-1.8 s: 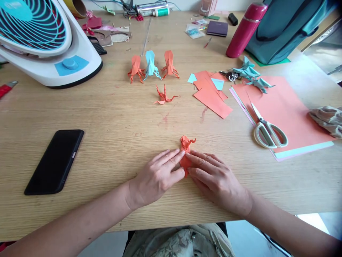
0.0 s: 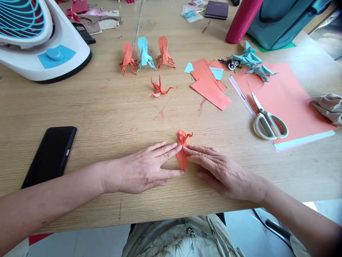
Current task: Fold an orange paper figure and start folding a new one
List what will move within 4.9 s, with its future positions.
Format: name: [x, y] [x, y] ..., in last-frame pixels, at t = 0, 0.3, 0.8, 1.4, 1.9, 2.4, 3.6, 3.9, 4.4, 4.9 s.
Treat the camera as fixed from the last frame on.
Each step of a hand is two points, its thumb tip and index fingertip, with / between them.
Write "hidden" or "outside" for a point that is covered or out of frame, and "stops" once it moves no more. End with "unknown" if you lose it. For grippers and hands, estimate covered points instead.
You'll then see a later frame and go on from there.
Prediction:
left hand: [165, 180]/[184, 171] [168, 185]/[185, 165] [168, 171]/[180, 164] [177, 157]/[178, 157] [177, 161]/[179, 160] [180, 163]/[182, 161] [170, 166]/[184, 161] [166, 168]/[183, 161] [166, 171]/[183, 161] [179, 176]/[184, 159]
right hand: [202, 172]/[185, 163] [198, 174]/[180, 164] [199, 169]/[188, 167] [192, 165]/[186, 161] [189, 162]/[186, 161] [190, 164]/[187, 164] [193, 164]/[184, 163] [198, 168]/[184, 162] [197, 172]/[185, 165] [199, 171]/[185, 166]

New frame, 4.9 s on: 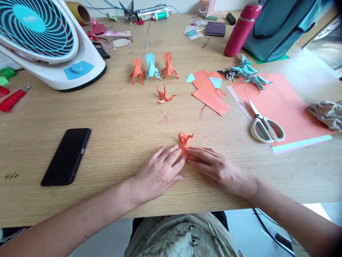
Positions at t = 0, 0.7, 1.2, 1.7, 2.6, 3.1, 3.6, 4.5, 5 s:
orange origami figure with broad flat body: [185, 146] [185, 147] [184, 147] [186, 150] [199, 141] [187, 134] [184, 132] [184, 133] [186, 135]
left hand: [180, 175]/[186, 159] [176, 184]/[185, 163] [180, 189]/[185, 160] [176, 148]/[177, 151] [203, 142]/[189, 133] [195, 137]/[183, 134] [190, 140]/[185, 134] [183, 139]/[178, 130] [182, 142]/[180, 136]
right hand: [199, 169]/[186, 165] [200, 172]/[184, 164] [199, 175]/[185, 167] [202, 151]/[195, 149] [209, 143]/[205, 145] [192, 142]/[188, 137] [191, 139]/[188, 137] [201, 128]/[197, 126] [203, 126]/[196, 125]

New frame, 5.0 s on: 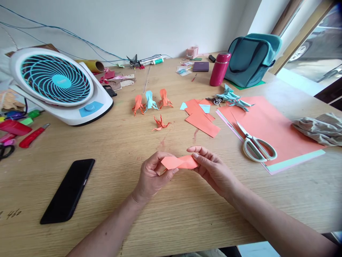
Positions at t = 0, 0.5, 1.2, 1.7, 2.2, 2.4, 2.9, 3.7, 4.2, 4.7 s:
orange origami figure with broad flat body: [180, 163] [178, 162] [176, 160] [176, 160] [175, 162] [175, 163] [176, 158] [179, 159] [176, 157] [185, 151]
left hand: [177, 170]/[174, 164] [175, 168]/[173, 162] [174, 165]/[170, 161] [174, 166]/[170, 161] [173, 167]/[172, 162] [174, 167]/[172, 163] [174, 165]/[171, 160] [177, 164]/[175, 162] [177, 163]/[172, 158] [169, 149]/[168, 143]
right hand: [194, 153]/[189, 151] [187, 170]/[183, 156] [194, 158]/[190, 150] [192, 161]/[191, 156] [193, 158]/[194, 161] [195, 160]/[195, 163] [198, 155]/[194, 147] [185, 164]/[183, 153] [177, 162]/[176, 157] [185, 154]/[185, 152]

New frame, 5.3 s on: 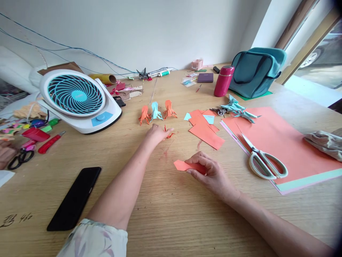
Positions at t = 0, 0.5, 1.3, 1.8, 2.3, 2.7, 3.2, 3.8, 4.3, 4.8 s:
orange origami figure with broad flat body: [188, 166] [192, 161] [196, 160] [201, 159] [199, 160] [201, 162] [211, 150] [204, 158] [200, 160] [197, 161]
orange origami figure with thin legs: [167, 133] [162, 129] [173, 147] [172, 149] [176, 151] [179, 155] [184, 161] [185, 162] [186, 165] [188, 167]
left hand: [173, 130]/[163, 130] [171, 127]/[165, 128] [175, 150]/[167, 140] [172, 152]/[164, 141] [174, 154]/[169, 143] [179, 160]/[174, 150] [186, 166]/[185, 157] [187, 169]/[190, 159] [189, 170]/[192, 163] [188, 169]/[193, 166]
right hand: [188, 169]/[186, 166] [191, 163]/[190, 160] [198, 166]/[194, 157] [202, 163]/[196, 154] [199, 164]/[193, 157] [201, 165]/[192, 157] [216, 150]/[211, 146] [208, 158]/[203, 153] [204, 161]/[200, 157] [202, 165]/[197, 159]

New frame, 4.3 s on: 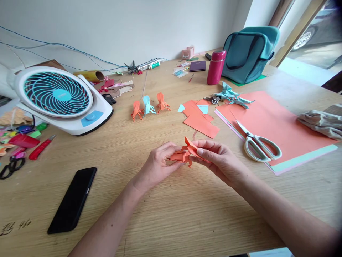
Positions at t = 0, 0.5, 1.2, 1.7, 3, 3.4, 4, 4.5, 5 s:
orange origami figure with broad flat body: [193, 149] [190, 151] [192, 147] [189, 151] [199, 144] [197, 161] stops
orange origami figure with thin legs: [181, 156] [183, 158] [180, 155] [179, 159] [167, 153] [175, 154] [177, 155] [178, 156] [178, 157]
left hand: [184, 161]/[187, 154] [183, 160]/[188, 157] [185, 160]/[187, 155] [185, 164]/[187, 160] [163, 153]/[170, 147] [177, 160]/[180, 151] [183, 161]/[184, 151] [186, 162]/[188, 152] [185, 162]/[189, 155]
right hand: [198, 150]/[193, 146] [195, 154]/[191, 149] [197, 148]/[192, 145] [194, 152]/[191, 150] [204, 145]/[198, 146] [200, 153]/[193, 149] [192, 163]/[186, 159] [193, 163]/[186, 160] [192, 163]/[183, 161]

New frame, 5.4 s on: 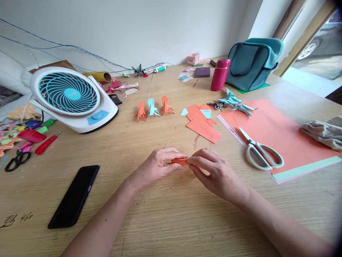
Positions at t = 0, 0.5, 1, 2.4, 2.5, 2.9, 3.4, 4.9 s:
left hand: [185, 166]/[192, 159] [183, 166]/[193, 163] [185, 169]/[193, 164] [185, 164]/[187, 155] [186, 163]/[188, 154] [187, 163]/[190, 154] [183, 166]/[185, 162] [180, 162]/[185, 152]
right hand: [193, 166]/[184, 165] [192, 168]/[182, 166] [188, 171]/[182, 169] [192, 165]/[189, 162] [192, 164]/[191, 162] [193, 162]/[193, 161] [191, 166]/[188, 167] [191, 166]/[186, 159]

